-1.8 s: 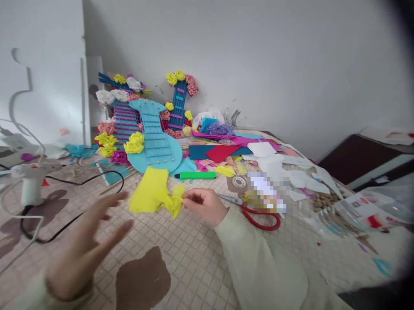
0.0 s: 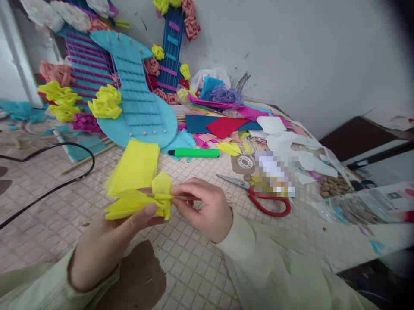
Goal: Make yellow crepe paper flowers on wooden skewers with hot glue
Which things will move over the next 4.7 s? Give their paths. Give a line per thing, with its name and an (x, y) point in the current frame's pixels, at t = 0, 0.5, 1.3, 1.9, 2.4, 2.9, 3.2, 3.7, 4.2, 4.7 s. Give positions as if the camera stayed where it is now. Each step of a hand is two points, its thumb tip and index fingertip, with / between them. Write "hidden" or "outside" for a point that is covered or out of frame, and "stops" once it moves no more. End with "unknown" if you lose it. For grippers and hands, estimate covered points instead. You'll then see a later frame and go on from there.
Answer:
yellow crepe paper petal strip: (146, 203) (146, 205) (147, 205) (146, 205) (147, 204) (147, 207) (147, 207) (147, 203) (131, 194) (158, 213)
thin wooden skewer: (182, 197) (182, 197) (185, 196) (185, 196) (184, 199) (185, 200) (185, 200) (185, 200) (201, 178) (204, 203)
left hand: (156, 203)/(159, 194) (150, 205)/(150, 192) (144, 210)/(146, 197) (150, 209)/(151, 192) (153, 209)/(153, 194) (151, 218)/(153, 195) (159, 219)/(160, 194) (153, 207)/(154, 192) (132, 195)/(135, 183) (156, 220)/(161, 204)
right hand: (177, 200)/(171, 199) (177, 199)/(172, 199) (177, 199)/(174, 197) (176, 197)/(173, 198) (177, 199)/(178, 209) (178, 198)/(178, 209) (179, 197)/(179, 209) (177, 197)/(176, 205) (189, 185)/(189, 178) (180, 220)/(192, 211)

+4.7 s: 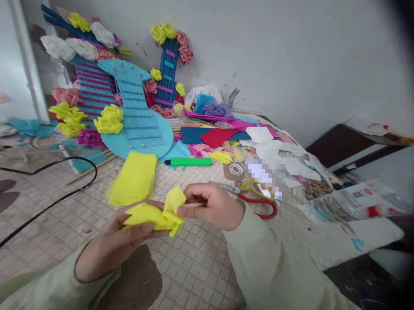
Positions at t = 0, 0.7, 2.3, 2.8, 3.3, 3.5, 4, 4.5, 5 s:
yellow crepe paper petal strip: (155, 215) (160, 193) (159, 223) (159, 224) (160, 225) (158, 218) (154, 215) (158, 209) (155, 209)
thin wooden skewer: (194, 205) (183, 184) (169, 206) (165, 205) (166, 207) (170, 201) (176, 200) (190, 189) (195, 189)
left hand: (154, 222)/(158, 208) (167, 193)/(167, 197) (166, 213)/(171, 212) (165, 212)/(166, 219) (167, 213)/(172, 216) (168, 213)/(171, 203) (170, 218)/(174, 205) unknown
right hand: (174, 219)/(185, 213) (173, 190)/(188, 192) (171, 208)/(165, 205) (175, 206)/(162, 206) (167, 209)/(167, 205) (171, 203)/(169, 200) (171, 203)/(170, 201) (182, 188)/(182, 187) (183, 187)/(182, 185)

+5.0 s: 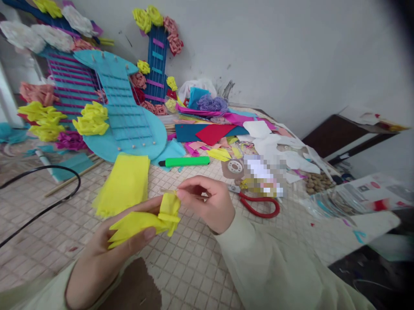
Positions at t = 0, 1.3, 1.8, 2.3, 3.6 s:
yellow crepe paper petal strip: (148, 222) (147, 216) (144, 222) (150, 214) (137, 217)
thin wooden skewer: (193, 195) (184, 202) (180, 207) (184, 201) (180, 207)
left hand: (158, 225)/(161, 205) (158, 217)/(159, 204) (157, 208)/(157, 207) (153, 205)/(151, 199) (164, 216)/(163, 204)
right hand: (178, 193)/(177, 192) (169, 205)/(172, 199) (167, 212)/(163, 202) (174, 202)/(169, 202) (169, 211)/(168, 208)

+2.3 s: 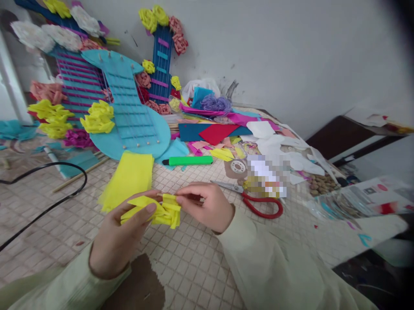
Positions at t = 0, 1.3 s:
yellow crepe paper petal strip: (155, 211) (142, 214)
left hand: (158, 202)/(156, 196) (168, 214)/(167, 202)
right hand: (178, 200)/(173, 200) (174, 209)/(173, 206)

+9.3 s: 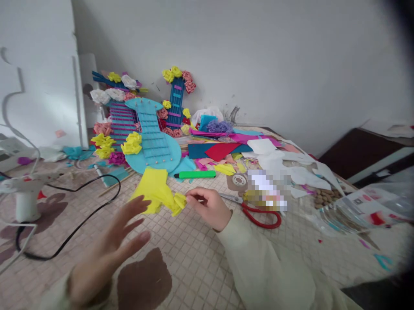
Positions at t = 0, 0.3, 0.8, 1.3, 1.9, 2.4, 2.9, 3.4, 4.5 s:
yellow crepe paper petal strip: (163, 200) (159, 201) (159, 208) (158, 211) (158, 210) (157, 211) (155, 216) (151, 213) (146, 194)
thin wooden skewer: (195, 199) (194, 200) (189, 204) (189, 205) (189, 205) (188, 209) (190, 208) (185, 208) (182, 196)
right hand: (187, 199)/(183, 200) (185, 202)/(181, 203) (185, 203)/(180, 204) (185, 206)/(180, 204) (187, 206)/(181, 204) (183, 212)/(180, 209) (180, 209)/(182, 209) (184, 209)/(176, 207) (191, 197)/(184, 196)

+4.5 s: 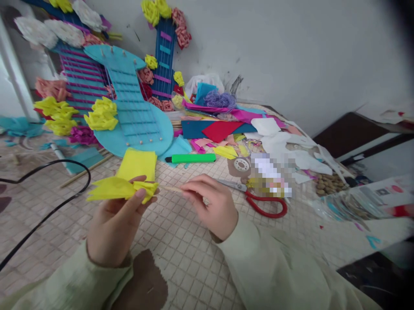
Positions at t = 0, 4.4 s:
yellow crepe paper petal strip: (123, 189) (150, 190)
left hand: (145, 189)/(145, 182) (159, 205)/(162, 192)

